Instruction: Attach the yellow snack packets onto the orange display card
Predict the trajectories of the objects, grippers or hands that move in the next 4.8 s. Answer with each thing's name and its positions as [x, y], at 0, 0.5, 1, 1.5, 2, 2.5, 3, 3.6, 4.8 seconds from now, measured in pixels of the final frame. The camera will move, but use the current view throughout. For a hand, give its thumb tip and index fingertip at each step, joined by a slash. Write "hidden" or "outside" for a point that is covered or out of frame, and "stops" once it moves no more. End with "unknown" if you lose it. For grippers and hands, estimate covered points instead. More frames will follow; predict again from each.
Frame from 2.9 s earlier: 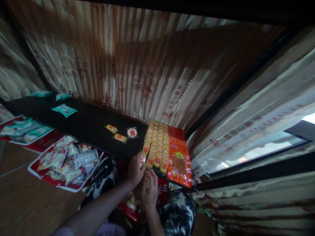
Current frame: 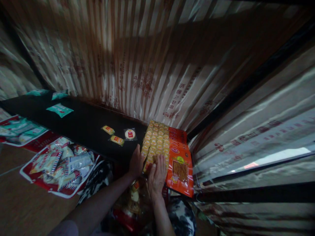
left hand: [141, 155]/[140, 146] [142, 157]/[142, 148] [143, 159]/[141, 148] [145, 158]/[141, 147] [146, 160]/[143, 148] [146, 160]/[143, 148] [143, 159]/[140, 148] [127, 186]/[131, 174] unknown
right hand: [154, 166]/[157, 156] [146, 175]/[151, 167] [149, 170]/[152, 162] [155, 163]/[161, 155] [153, 161]/[157, 153] [151, 160]/[156, 152] [152, 164]/[157, 154] [137, 197]/[137, 185] unknown

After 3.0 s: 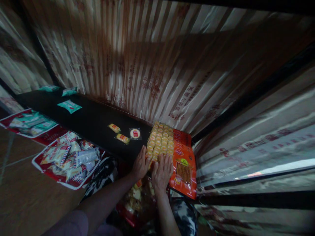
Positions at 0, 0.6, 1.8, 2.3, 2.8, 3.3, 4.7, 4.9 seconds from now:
left hand: [148, 158]/[145, 147] [132, 183]/[136, 172] unknown
right hand: [157, 164]/[162, 155] [141, 194]/[141, 183] unknown

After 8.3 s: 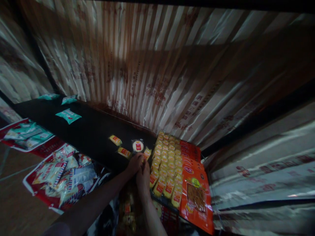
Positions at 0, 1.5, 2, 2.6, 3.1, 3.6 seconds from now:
yellow snack packet with red label: [147, 155] [152, 137] [154, 135] [155, 135] [155, 134] [157, 133]
right hand: [141, 168]/[144, 158] [148, 143]/[147, 141] [150, 140]/[149, 139] [151, 139]/[150, 137] [152, 139]/[151, 135] [152, 139]/[152, 134]

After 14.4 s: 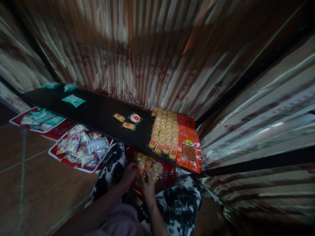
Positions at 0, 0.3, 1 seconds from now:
yellow snack packet with red label: [140, 169] [141, 164] [144, 145]
left hand: [136, 171]/[138, 167] [135, 168]/[138, 162] [139, 149]/[140, 146]
right hand: [141, 173]/[142, 169] [142, 169]/[143, 164] [144, 153]/[145, 146]

